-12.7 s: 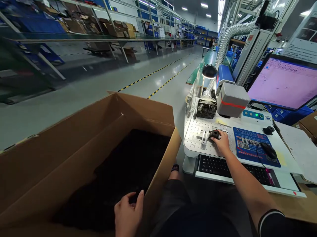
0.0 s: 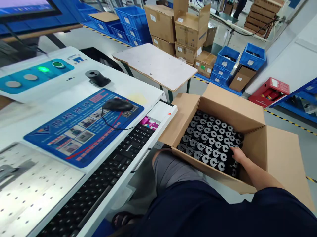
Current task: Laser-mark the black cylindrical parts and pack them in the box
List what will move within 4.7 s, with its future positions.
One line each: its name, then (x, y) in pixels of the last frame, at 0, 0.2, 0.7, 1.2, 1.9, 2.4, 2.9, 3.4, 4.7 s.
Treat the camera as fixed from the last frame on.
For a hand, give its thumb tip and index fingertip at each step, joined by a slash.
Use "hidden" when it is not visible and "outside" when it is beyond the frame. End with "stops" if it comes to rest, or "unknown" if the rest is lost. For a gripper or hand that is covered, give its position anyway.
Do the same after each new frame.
right hand: (236, 156)/(230, 148) (234, 154)/(230, 147) (131, 191)/(126, 175) outside outside outside outside outside outside

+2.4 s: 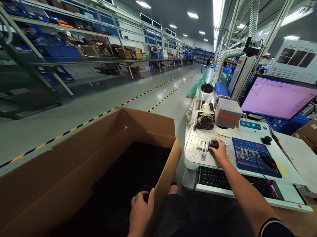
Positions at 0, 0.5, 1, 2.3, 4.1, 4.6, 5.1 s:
black cylindrical part: (213, 144) (214, 145) (214, 145) (214, 145) outside outside hidden
black cylindrical part: (145, 194) (145, 195) (146, 194) (149, 194) hidden hidden (187, 190)
right hand: (211, 147)/(215, 140) (213, 150)/(218, 145) (215, 152)/(221, 145) (216, 154)/(219, 147) outside outside (266, 226)/(267, 213)

